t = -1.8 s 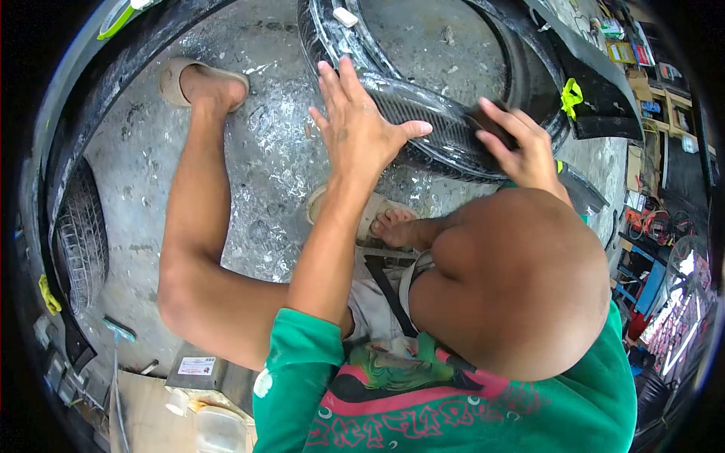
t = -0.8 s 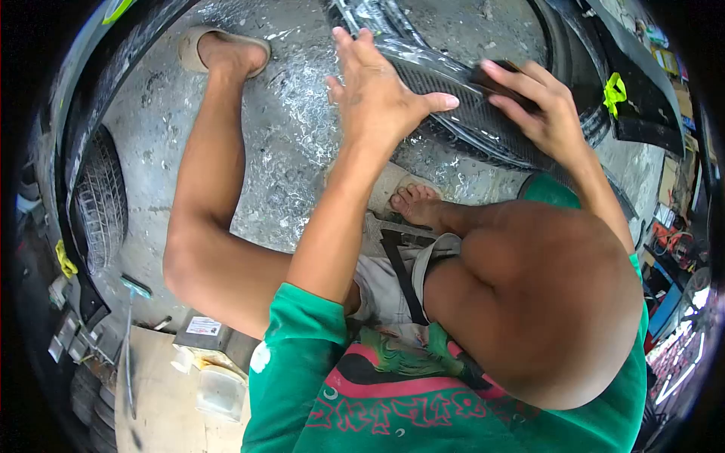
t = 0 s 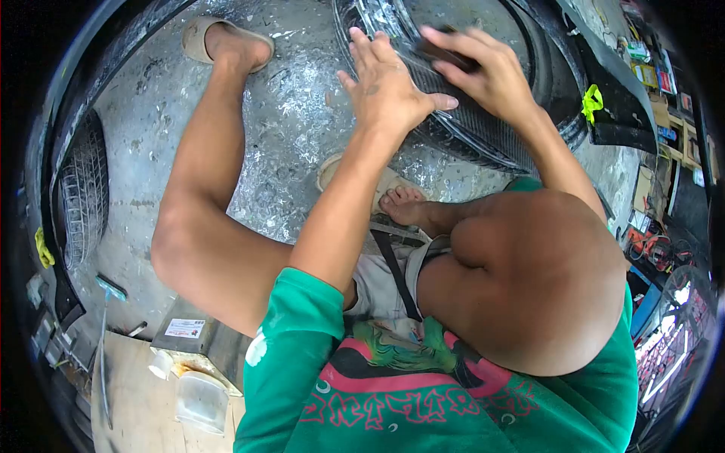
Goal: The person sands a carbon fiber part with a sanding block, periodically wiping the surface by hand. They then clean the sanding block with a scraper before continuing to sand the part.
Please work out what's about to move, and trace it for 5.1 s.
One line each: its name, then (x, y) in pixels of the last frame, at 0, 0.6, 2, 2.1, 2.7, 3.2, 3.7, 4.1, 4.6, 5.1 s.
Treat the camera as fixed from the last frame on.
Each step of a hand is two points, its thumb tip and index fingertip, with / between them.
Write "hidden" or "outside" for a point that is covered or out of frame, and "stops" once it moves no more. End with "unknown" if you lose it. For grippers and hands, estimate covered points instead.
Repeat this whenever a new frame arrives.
dark brown sanding block: (447, 52) (475, 74) (420, 34) (463, 65) (442, 47) (412, 30) (446, 53) (443, 51) (458, 59) (468, 64)
long carbon fiber part: (489, 122) (486, 126) (480, 121) (483, 127) (479, 124) (475, 119) (487, 129) (490, 125) (497, 129) (498, 135)
right hand: (446, 65)/(428, 29) (467, 80)/(454, 47) (418, 43)/(402, 7) (459, 77)/(445, 40) (437, 55)/(423, 20) (416, 41)/(400, 8) (442, 61)/(427, 24) (449, 63)/(434, 29) (456, 72)/(444, 42) (462, 74)/(452, 46)

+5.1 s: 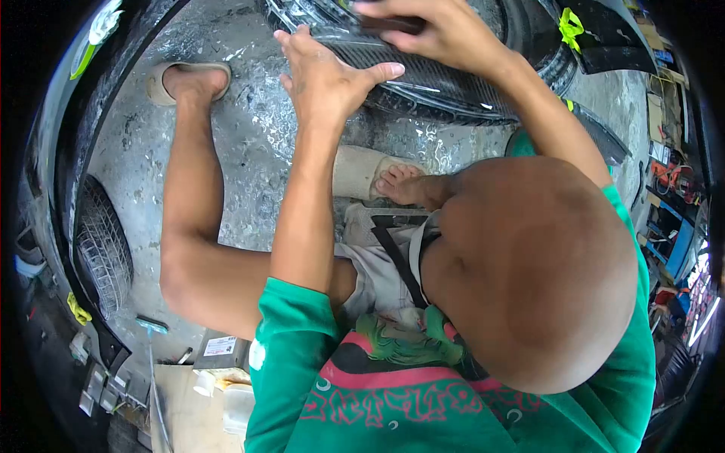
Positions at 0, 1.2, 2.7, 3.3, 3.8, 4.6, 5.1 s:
dark brown sanding block: (391, 23) (598, 184) (426, 32) (350, 19) (360, 21) (321, 16) (319, 15)
long carbon fiber part: (464, 87) (505, 90) (449, 78) (533, 98) (536, 96) (503, 76) (528, 92)
left hand: (399, 70)/(287, 28) (393, 67)/(288, 46) (389, 64)/(303, 42) (397, 63)/(305, 40) (392, 65)/(309, 43) (385, 52)/(302, 37) (390, 66)/(301, 44)
right hand: (390, 35)/(365, 11) (592, 183)/(602, 167) (413, 38)/(392, 12) (353, 27)/(336, 7) (359, 32)/(341, 11) (333, 19)/outside (321, 23)/(298, 2)

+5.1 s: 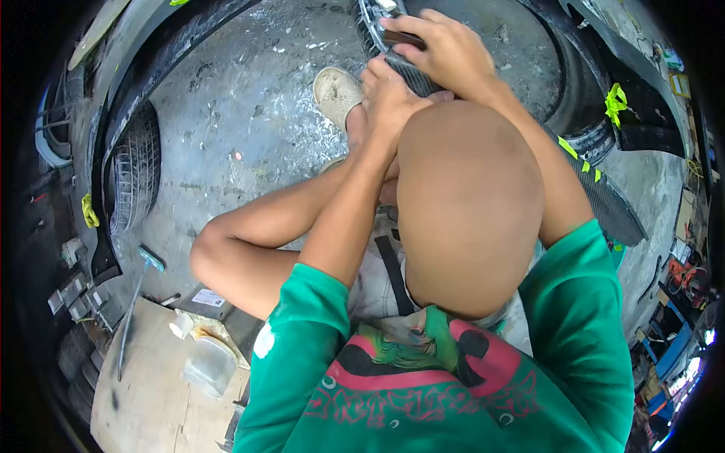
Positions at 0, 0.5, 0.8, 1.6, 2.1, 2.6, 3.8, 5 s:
dark brown sanding block: (402, 39) (412, 44) (386, 33) (492, 84) (508, 92) (485, 76) (524, 111) (398, 39)
long carbon fiber part: (560, 152) (567, 157) (550, 139) (494, 120) (508, 133) (510, 133) (503, 128) (544, 133)
left hand: (448, 99)/(381, 57) (449, 97)/(381, 55) (447, 86)/(384, 52) (445, 98)/(381, 59) (442, 94)/(380, 56) (472, 95)/(411, 55) (444, 88)/(384, 57) (455, 96)/(387, 56)
right hand: (402, 46)/(389, 22) (406, 50)/(393, 26) (399, 37)/(379, 14) (481, 85)/(472, 58) (498, 90)/(491, 63) (486, 80)/(479, 52) (516, 113)/(510, 90) (401, 46)/(388, 27)

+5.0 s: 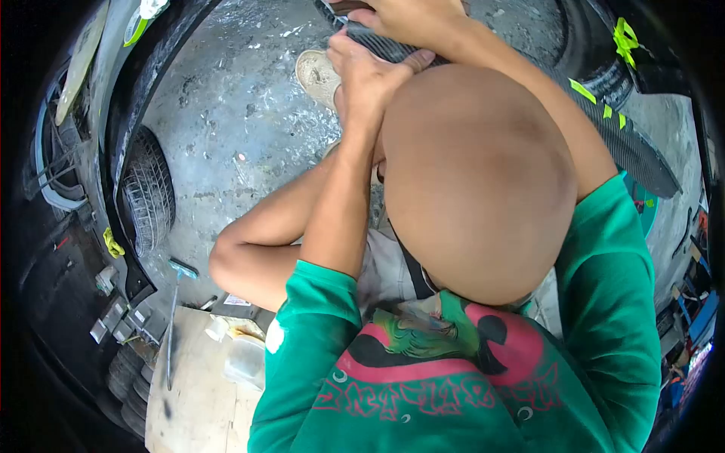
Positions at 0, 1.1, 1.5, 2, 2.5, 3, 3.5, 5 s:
dark brown sanding block: (350, 7) (517, 51) (490, 38) (513, 49) (544, 65) (597, 34) (622, 213) (536, 56)
long carbon fiber part: (549, 79) (502, 73) (501, 79) (505, 78) (517, 82) (544, 94) (565, 99) (511, 79)
left hand: (437, 53)/(352, 27) (425, 47)/(355, 28) (431, 52)/(363, 33) (423, 51)/(344, 30) (433, 53)/(359, 31) (435, 57)/(344, 22) (421, 47)/outside (390, 56)/outside
right hand: (355, 13)/outside (504, 57)/(486, 28) (479, 44)/(456, 14) (504, 51)/(484, 20) (530, 64)/(517, 35) (577, 30)/(589, 3) (617, 210)/(634, 199) (534, 69)/(514, 37)

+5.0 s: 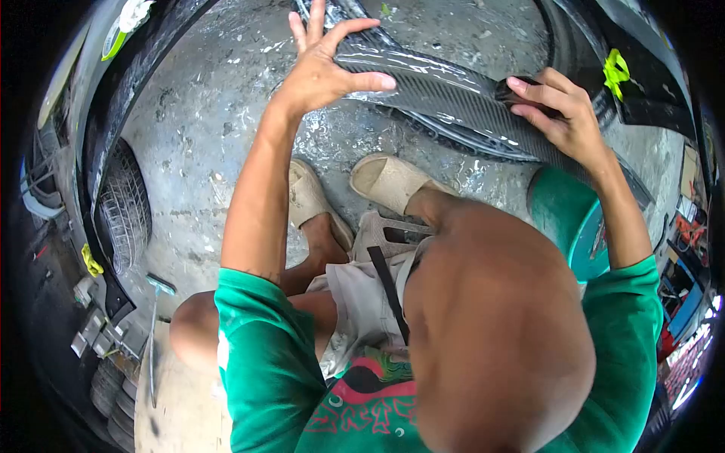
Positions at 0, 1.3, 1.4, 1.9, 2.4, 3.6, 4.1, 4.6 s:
dark brown sanding block: (526, 96) (491, 82) (485, 77) (398, 41) (346, 34) (345, 31) (391, 37) (437, 51)
long carbon fiber part: (496, 117) (472, 109) (469, 108) (457, 107) hidden hidden (467, 108) hidden
left hand: (375, 88)/(359, 22) (398, 88)/(351, 9) (397, 84)/(328, 16) (400, 77)/(326, 26) unknown
right hand: (521, 108)/(505, 77) (481, 86)/(461, 55) (473, 84)/(451, 50) (384, 50)/(363, 20) (343, 40)/(315, 17) (346, 39)/(320, 14) (384, 51)/(357, 22) (431, 61)/(406, 30)

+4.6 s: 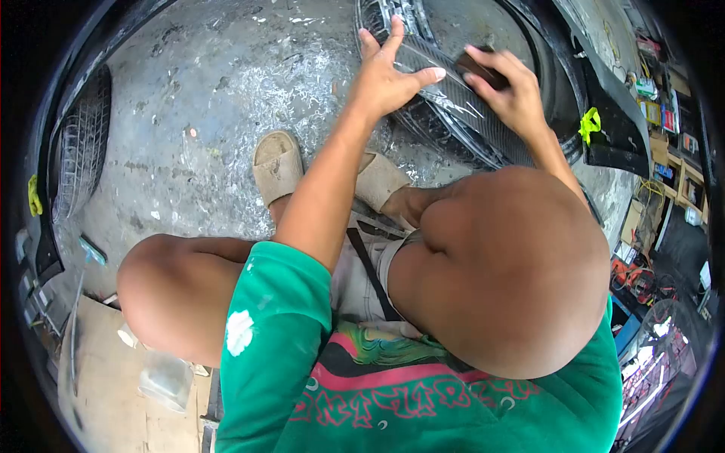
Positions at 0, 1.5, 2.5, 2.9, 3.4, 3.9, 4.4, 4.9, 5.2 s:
dark brown sanding block: (481, 70) (476, 64) (536, 254) (564, 163) (526, 118) (534, 122) (523, 120) (509, 102) (489, 80)
long carbon fiber part: hidden (496, 131) (535, 160) (525, 149) (499, 127) (505, 133) (494, 126) (494, 126) (496, 133)
right hand: (471, 76)/(467, 46) (464, 67)/(464, 38) (529, 255)/(538, 243) (554, 164)/(567, 139) (513, 120)/(513, 92) (523, 130)/(523, 104) (509, 127)/(515, 99) (498, 102)/(500, 81) (479, 82)/(477, 56)

